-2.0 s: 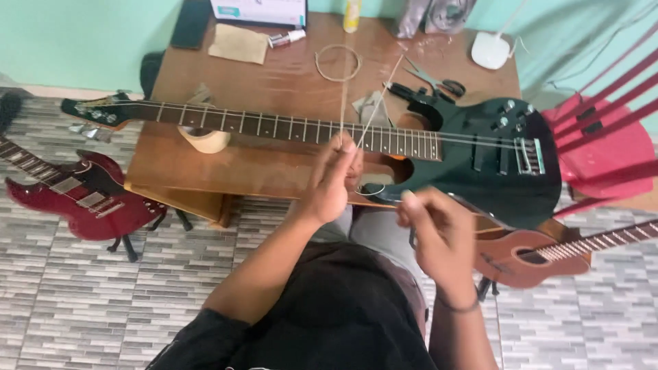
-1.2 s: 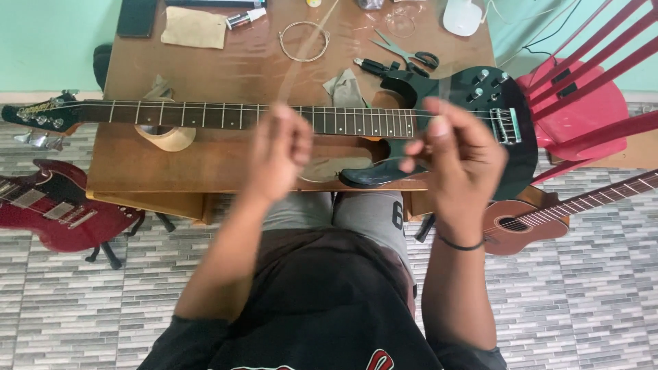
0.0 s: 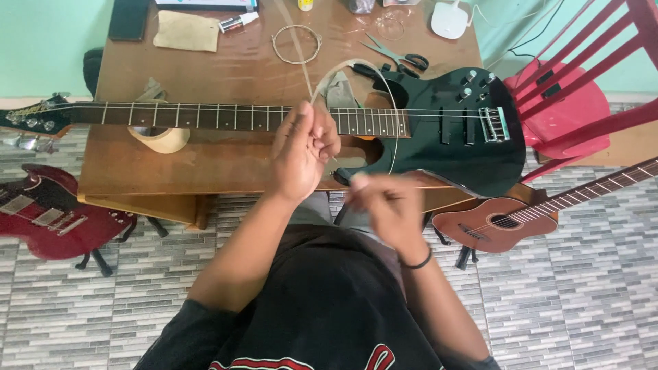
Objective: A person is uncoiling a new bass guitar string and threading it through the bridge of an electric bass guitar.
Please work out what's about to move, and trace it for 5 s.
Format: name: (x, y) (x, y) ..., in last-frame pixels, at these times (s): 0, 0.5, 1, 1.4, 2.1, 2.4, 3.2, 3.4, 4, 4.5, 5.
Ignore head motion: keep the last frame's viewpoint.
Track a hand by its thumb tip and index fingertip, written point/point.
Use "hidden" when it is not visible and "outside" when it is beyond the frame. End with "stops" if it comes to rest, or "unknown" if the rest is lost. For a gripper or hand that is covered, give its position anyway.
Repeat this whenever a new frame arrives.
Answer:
silver metal guitar string: (352, 113) (343, 142) (333, 129) (338, 124) (345, 111) (324, 113) (321, 117) (317, 122) (323, 126) (288, 139) (310, 163)
left hand: (304, 109)/(321, 137) (335, 145)/(353, 162) (349, 150)/(363, 146) (330, 142)/(336, 138) (343, 140)/(317, 131) (350, 140)/(322, 136) (286, 115)/(300, 109) (278, 113)/(294, 129) (278, 111)/(273, 97) (218, 95)/(217, 84) (221, 104)/(210, 85)
right hand: (358, 175)/(352, 193) (368, 148)/(360, 138) (358, 161)/(358, 154) (372, 160)/(375, 141) (368, 138)/(380, 129) (355, 142)/(360, 139) (406, 146)/(400, 153) (416, 146)/(407, 152) (372, 146)/(367, 154) (375, 159)/(385, 166) (402, 152)/(402, 152)

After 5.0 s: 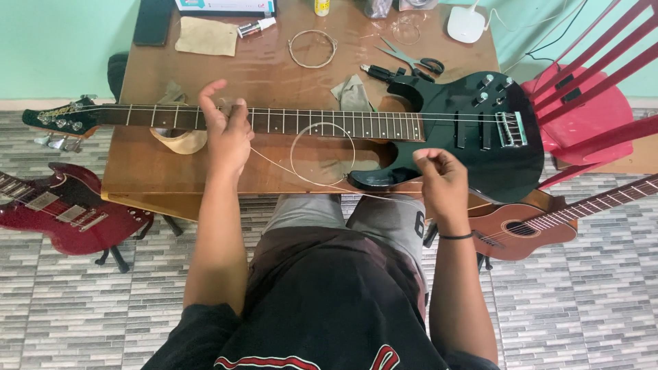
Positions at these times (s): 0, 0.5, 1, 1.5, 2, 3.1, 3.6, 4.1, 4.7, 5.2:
silver metal guitar string: (323, 164) (337, 204) (336, 208) (287, 127) (309, 117) (346, 147) (395, 127) (371, 134) (358, 128) (359, 135)
left hand: (238, 105)/(228, 87) (299, 170)/(270, 149) (304, 201)/(290, 202) (234, 86)/(218, 103) (254, 56)/(250, 88) (291, 72)/(271, 88) (276, 79)/(277, 76) (324, 110)/(336, 136) (315, 107)/(329, 125) (315, 109)/(327, 125)
right hand: (415, 155)/(415, 155) (405, 155)/(408, 163) (402, 148)/(408, 158) (483, 122)/(504, 106) (458, 124)/(458, 116) (410, 122)/(391, 132) (457, 115)/(444, 126) (432, 117)/(415, 114) (487, 106)/(473, 82) (451, 121)/(453, 100)

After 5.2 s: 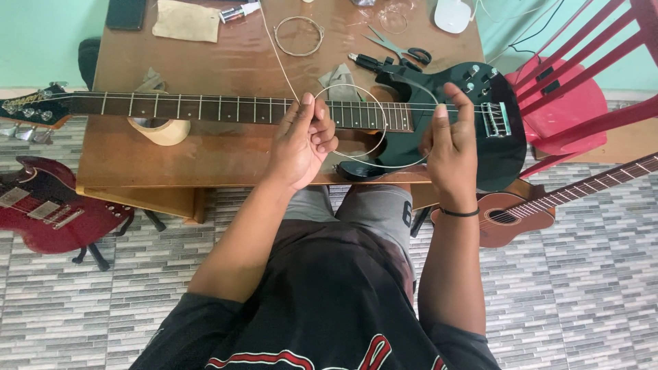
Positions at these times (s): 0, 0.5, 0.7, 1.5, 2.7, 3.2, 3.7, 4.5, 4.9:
silver metal guitar string: (352, 125) (355, 129) (353, 128) (354, 127) (352, 134) (366, 157) (357, 151) (365, 173) (355, 166)
left hand: (306, 98)/(319, 115) (310, 100)/(321, 118) (311, 100)/(321, 118) (311, 101)/(324, 120) (317, 106)/(325, 128) (341, 117)/(345, 140) (337, 119)/(338, 142) (356, 132)/(354, 155) (349, 130)/(350, 146)
right hand: (442, 111)/(444, 90) (410, 128)/(405, 110) (406, 130)/(397, 128) (423, 117)/(417, 97) (458, 103)/(457, 82) (367, 160)/(373, 153) (500, 105)/(475, 81) (380, 173)/(371, 161) (354, 148)/(359, 143)

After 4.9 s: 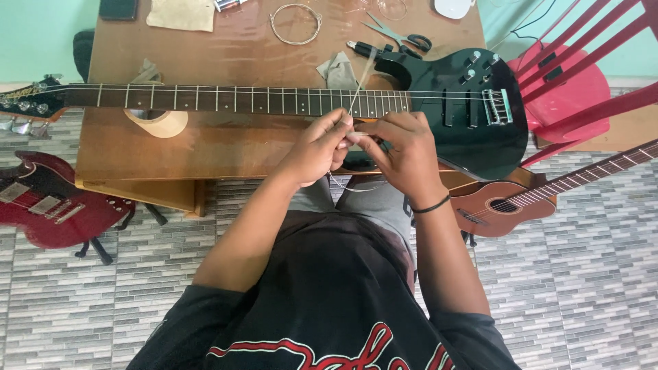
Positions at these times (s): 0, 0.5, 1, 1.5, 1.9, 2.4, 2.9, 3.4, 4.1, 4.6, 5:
silver metal guitar string: (355, 154) (362, 130) (362, 126) (355, 137) (343, 159) (359, 113) (329, 112) (348, 107) (359, 141) (350, 135) (344, 138)
left hand: (349, 117)/(349, 134) (355, 119)/(350, 130) (353, 118)/(355, 120) (350, 132)/(352, 134) (350, 129)/(348, 137) (331, 98)/(337, 102) (319, 90)/(320, 90) (322, 101)/(328, 101) (353, 139)/(352, 139) (341, 118)/(336, 114) (331, 113)/(334, 115)
right hand: (354, 135)/(358, 131) (415, 97)/(399, 88) (379, 123)/(373, 116) (359, 155)/(363, 146) (344, 142)/(356, 137) (329, 149)/(341, 145) (331, 142)/(337, 136) (395, 111)/(390, 146) (386, 112)/(392, 115) (387, 152)/(384, 153) (370, 129)/(375, 125)

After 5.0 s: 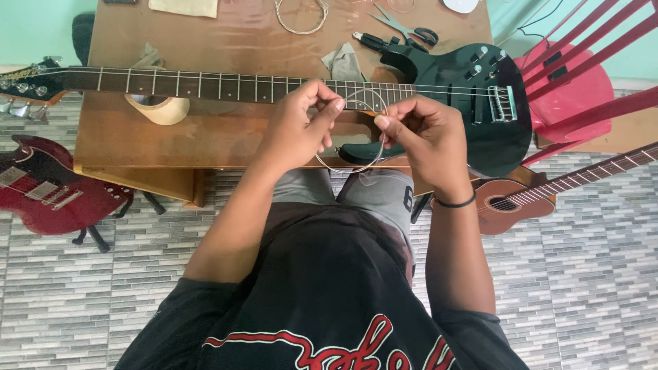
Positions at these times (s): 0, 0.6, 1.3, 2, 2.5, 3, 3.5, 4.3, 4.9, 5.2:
silver metal guitar string: (350, 131) (349, 125) (353, 123) (351, 115) (370, 110) (352, 100) (358, 110) (361, 134) (367, 151) (367, 152)
left hand: (337, 105)/(341, 107) (340, 104)/(340, 105) (333, 95)/(335, 98) (327, 93)/(323, 96) (339, 100)/(339, 101) (318, 90)/(323, 81) (348, 116)/(322, 99) (358, 100)/(344, 121) (360, 108)/(351, 130) (359, 105)/(351, 128)
right hand: (377, 122)/(382, 118) (374, 101)/(376, 106) (382, 111)/(384, 106) (395, 126)/(396, 131) (393, 111)/(400, 106) (399, 125)/(399, 118) (399, 136)/(395, 127) (371, 131)/(384, 120) (385, 143)/(391, 111) (404, 129)/(392, 114)

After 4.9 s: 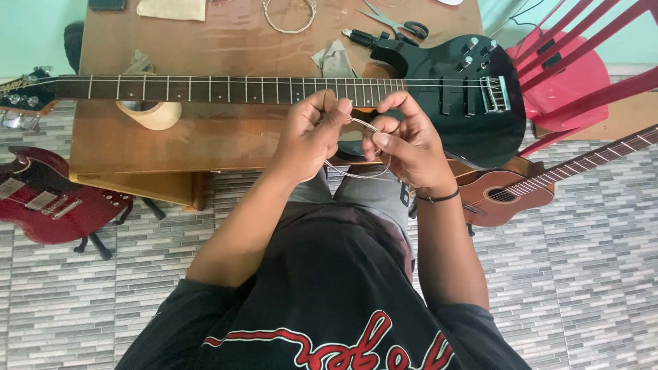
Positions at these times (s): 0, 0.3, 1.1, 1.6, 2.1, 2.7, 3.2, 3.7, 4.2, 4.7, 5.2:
silver metal guitar string: (357, 147) (358, 148) (344, 137) (350, 138) (345, 124) (340, 99) (337, 105) (343, 106) (338, 98) (342, 88) (352, 5)
left hand: (347, 104)/(339, 127) (346, 102)/(340, 125) (339, 99)/(327, 118) (350, 117)/(347, 139) (330, 100)/(335, 124) (309, 87)/(323, 99) (299, 95)/(315, 105) (304, 93)/(320, 105) (296, 88)/(312, 98) (301, 78)/(315, 86) (311, 63)/(305, 54)
right hand: (375, 139)/(379, 106) (393, 124)/(381, 110) (384, 133)/(394, 113) (370, 131)/(388, 112) (360, 130)/(385, 94) (367, 117)/(378, 105) (357, 116)/(353, 104) (364, 121)/(362, 105) (365, 120)/(365, 102) (370, 105)/(372, 87) (371, 9)/(373, 3)

